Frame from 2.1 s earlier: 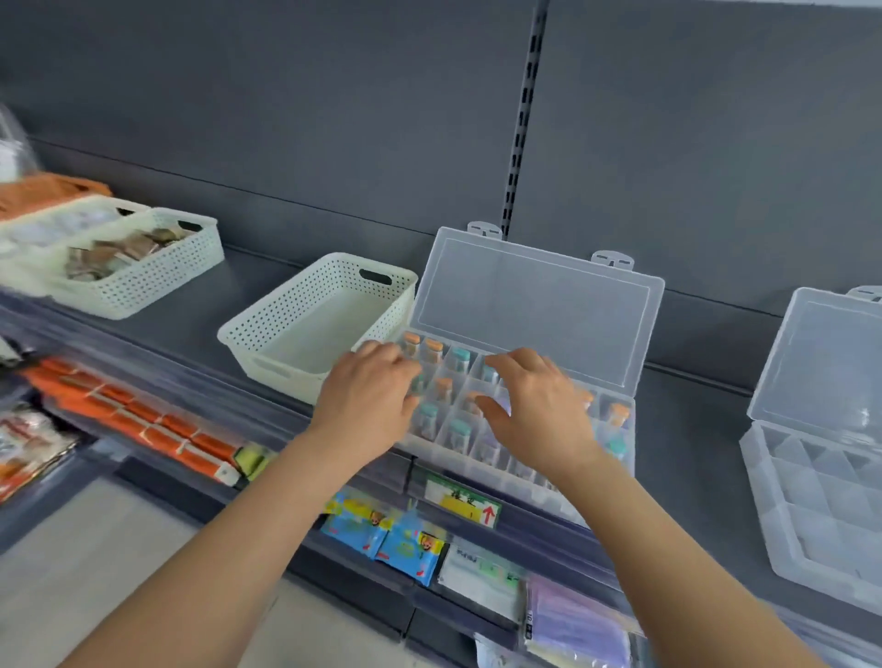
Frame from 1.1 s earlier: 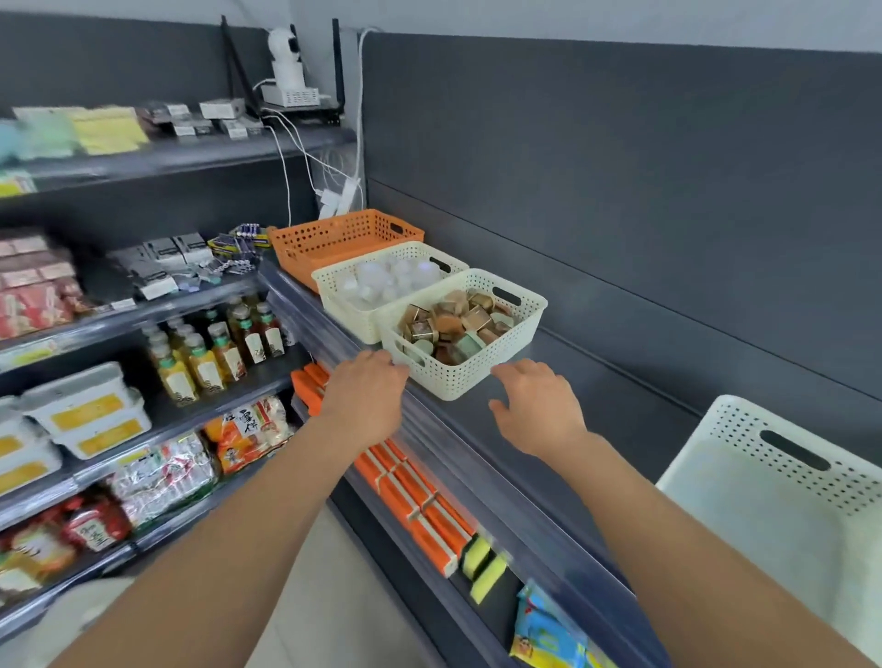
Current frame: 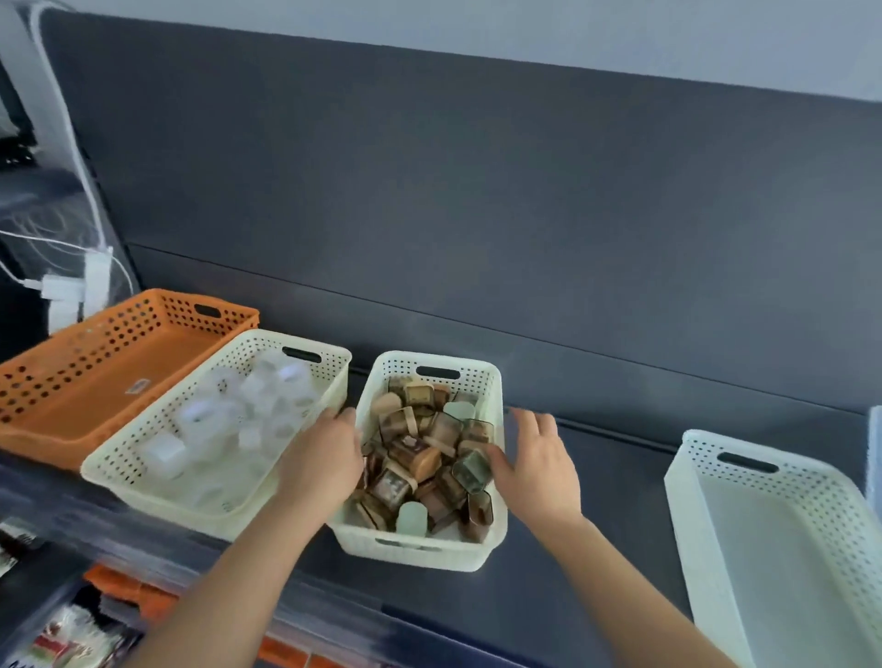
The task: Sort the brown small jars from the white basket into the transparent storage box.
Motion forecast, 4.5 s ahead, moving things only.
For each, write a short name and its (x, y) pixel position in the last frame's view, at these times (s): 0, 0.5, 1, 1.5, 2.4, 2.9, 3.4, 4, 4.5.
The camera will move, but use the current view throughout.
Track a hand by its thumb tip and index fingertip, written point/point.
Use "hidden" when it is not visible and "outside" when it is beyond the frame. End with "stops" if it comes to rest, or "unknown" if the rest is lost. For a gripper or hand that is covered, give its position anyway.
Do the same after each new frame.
white perforated basket of jars: (425, 461) (435, 460) (540, 460) (873, 640) outside outside outside outside outside
left hand: (354, 421)/(354, 406) (362, 413)/(366, 389) (463, 393)/(475, 372) (785, 529)/(783, 484) outside outside outside outside outside
right hand: (488, 439)/(508, 418) (509, 453)/(499, 454) (656, 476)/(646, 464) outside outside outside outside outside outside

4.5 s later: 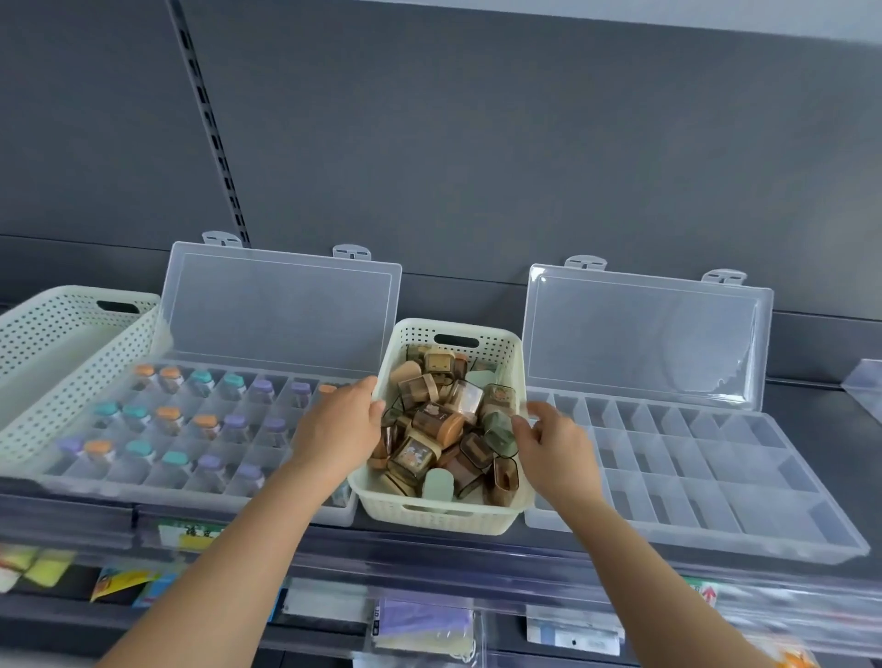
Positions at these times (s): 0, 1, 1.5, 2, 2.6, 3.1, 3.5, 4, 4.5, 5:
small reddish-brown jar: hidden (410, 400) (521, 377) (554, 383) (548, 402) (539, 406) stops
small reddish-brown jar: hidden (465, 385) (580, 369) (600, 389) (577, 404) stops
small brown jar with tan lid: hidden hidden hidden hidden hidden hidden (429, 388) (439, 373) (533, 355) (612, 389)
small brown jar with tan lid: hidden hidden hidden hidden hidden hidden (476, 397) (479, 382) (583, 353) (654, 389)
left hand: (380, 392)/(376, 375) (428, 417)/(432, 371) (525, 386)/(526, 329) (560, 393)/(564, 360) (559, 406)/(555, 389) (557, 377)/(560, 365) (412, 382)/(432, 368) (447, 383)/(442, 348) (552, 361)/(547, 325) (621, 399)/(617, 367)
right hand: (516, 410)/(526, 396) (457, 398)/(461, 356) (567, 367)/(571, 345) (584, 407)/(585, 372) (567, 408)/(568, 395) (567, 392)/(556, 371) (477, 400)/(472, 381) (460, 406)/(465, 366) (579, 355)/(569, 327) (642, 397)/(643, 358)

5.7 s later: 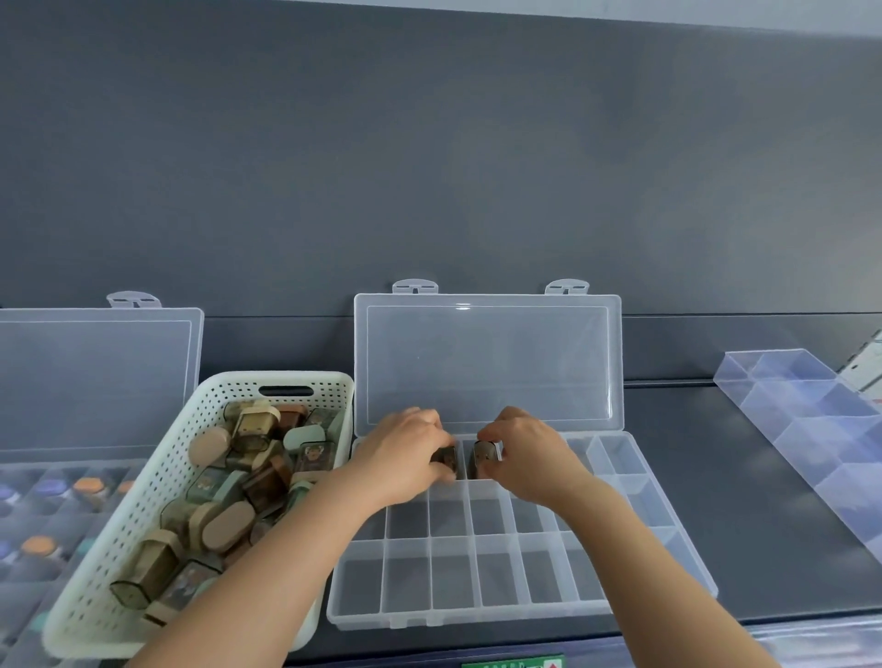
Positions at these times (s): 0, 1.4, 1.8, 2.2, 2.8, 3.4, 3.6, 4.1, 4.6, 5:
small brown jar with beige lid: hidden (223, 492) (258, 455) (350, 408) (515, 434) (520, 452) (517, 451) (515, 455) stops
small brown jar with beige lid: hidden (298, 472) (300, 450) (396, 424) (562, 429) (556, 456) (556, 454) (552, 456) stops
small green jar: (207, 607) (207, 607) (207, 607) (207, 607) (207, 607) (207, 607) (207, 607) (212, 602) (216, 596) (210, 568)
small green jar: (303, 518) (303, 518) (303, 518) (303, 518) (303, 518) (303, 518) (303, 518) (300, 514) (297, 509) (290, 485)
left hand: (460, 464)/(461, 435) (235, 509)/(252, 444) (268, 459)/(259, 409) (368, 419)/(362, 355) (528, 436)/(518, 393) (542, 466)/(520, 436) (535, 459)/(523, 432) (446, 436)/(444, 410) (244, 617)/(239, 566) (210, 542)/(236, 527)
right hand: (485, 448)/(485, 448) (297, 467)/(308, 458) (296, 429)/(288, 408) (407, 422)/(396, 385) (552, 438)/(556, 398) (557, 453)/(554, 452) (551, 452)/(546, 446) (466, 439)/(466, 416) (290, 518)/(288, 485) (282, 503)/(282, 460)

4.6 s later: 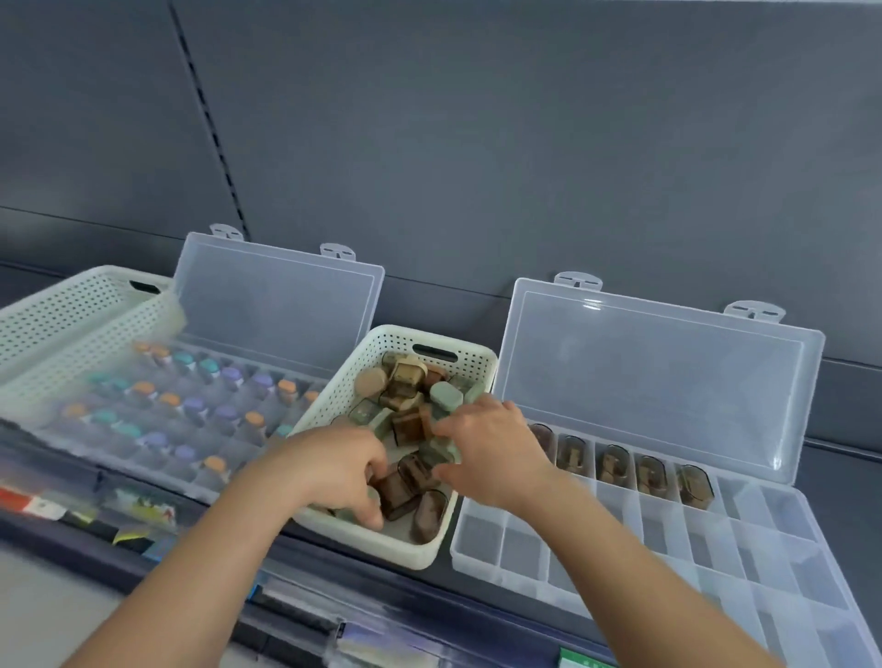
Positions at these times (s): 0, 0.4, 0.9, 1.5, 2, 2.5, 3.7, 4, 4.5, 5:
small green jar: (367, 499) (369, 474) (442, 398) (504, 452) (495, 469) stops
small green jar: (438, 452) (435, 431) (487, 399) (543, 458) (534, 483) stops
small brown jar with beige lid: hidden hidden (337, 492) hidden hidden hidden (352, 490) (351, 484) (380, 467) (527, 423)
small reddish-brown jar: hidden hidden (391, 482) hidden hidden hidden (377, 477) (377, 457) (403, 414) (574, 409)
left hand: (386, 523)/(385, 482) (372, 454)/(392, 449) (457, 425)/(459, 379) (504, 470)/(520, 441) (522, 494)/(499, 462) (508, 472)/(500, 449) (349, 493)/(346, 482) (347, 477)/(353, 472) (391, 488)/(401, 454) (530, 441)/(559, 390)
right hand: (433, 457)/(433, 429) (426, 443)/(430, 407) (473, 421)/(481, 381) (535, 476)/(537, 442) (514, 494)/(533, 463) (524, 483)/(527, 453) (390, 478)/(399, 459) (385, 465)/(402, 459) (413, 421)/(416, 387) (580, 415)/(585, 376)

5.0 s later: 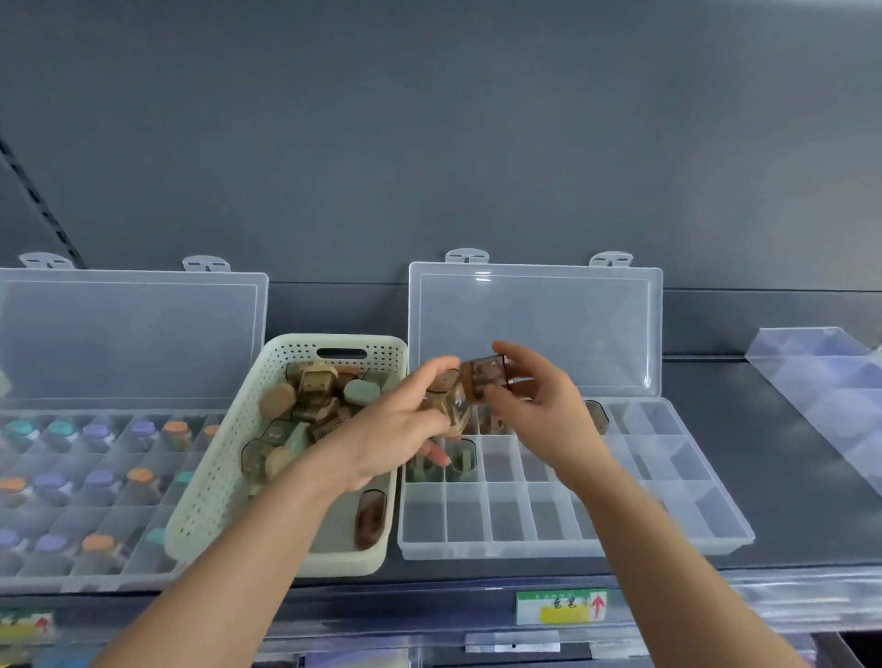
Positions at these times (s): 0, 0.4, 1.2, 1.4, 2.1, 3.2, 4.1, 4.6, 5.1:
small brown jar with beige lid: (446, 399) (611, 386) (626, 415) stops
small reddish-brown jar: (485, 376) (644, 383) (660, 414) (659, 414) hidden (658, 416) stops
small olive-brown jar with cream lid: (235, 511) (235, 511) (235, 511) (235, 511) (235, 511) (295, 487) (417, 495) (423, 511) (420, 516)
small reddish-brown jar: (369, 518) (369, 518) (369, 518) (369, 518) (369, 518) (337, 501) (473, 502) (471, 509) (465, 506)
left hand: (453, 416)/(469, 362) (625, 405)/(621, 366) (646, 420)/(621, 396) (639, 412)/(619, 391) (586, 396)/(577, 379) (290, 509)/(298, 476) (430, 498)/(450, 445) (437, 517)/(445, 479) (440, 517)/(447, 484)
right hand: (492, 380)/(488, 344) (640, 396)/(651, 356) (660, 412)/(651, 401) (663, 412)/(649, 401) (617, 406)/(611, 379) (332, 495)/(339, 469) (451, 513)/(462, 472) (443, 521)/(455, 486) (438, 509)/(441, 471)

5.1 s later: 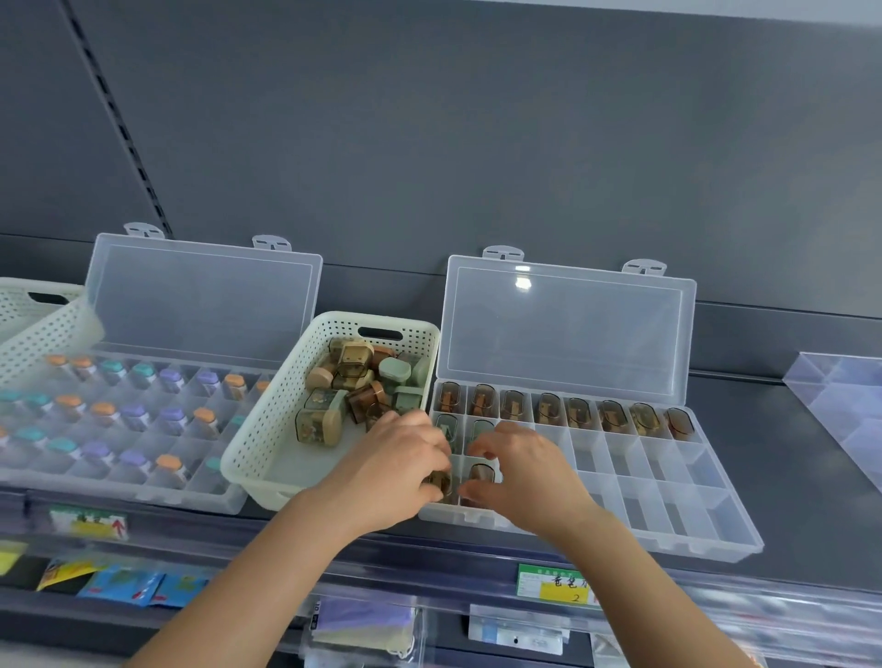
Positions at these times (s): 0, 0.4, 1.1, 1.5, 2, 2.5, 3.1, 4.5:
small smoky jar with beige lid: (318, 426) (328, 421) (333, 396) (446, 388) (524, 418) (524, 436) (513, 438) (513, 438)
small brown jar with tan lid: (364, 402) (364, 402) (355, 373) (481, 375) (574, 420) (577, 436) (562, 438) (562, 438)
small smoky jar with green lid: hidden hidden hidden (328, 403) (328, 403) (328, 403) (328, 403) (420, 384)
small reddish-brown jar: hidden hidden hidden hidden (373, 399) (373, 399) (373, 399) (467, 382)
left hand: (455, 482)/(465, 456) (323, 415)/(341, 395) (348, 413)/(347, 375) (453, 394)/(467, 340) (536, 430)/(541, 389) (539, 452)/(533, 408) (515, 408)/(520, 381) (443, 405)/(425, 362)
right hand: (454, 475)/(460, 444) (382, 420)/(383, 398) (387, 394)/(376, 358) (489, 392)/(495, 352) (550, 435)/(555, 409) (546, 448)/(551, 422) (518, 420)/(518, 399) (458, 394)/(457, 361)

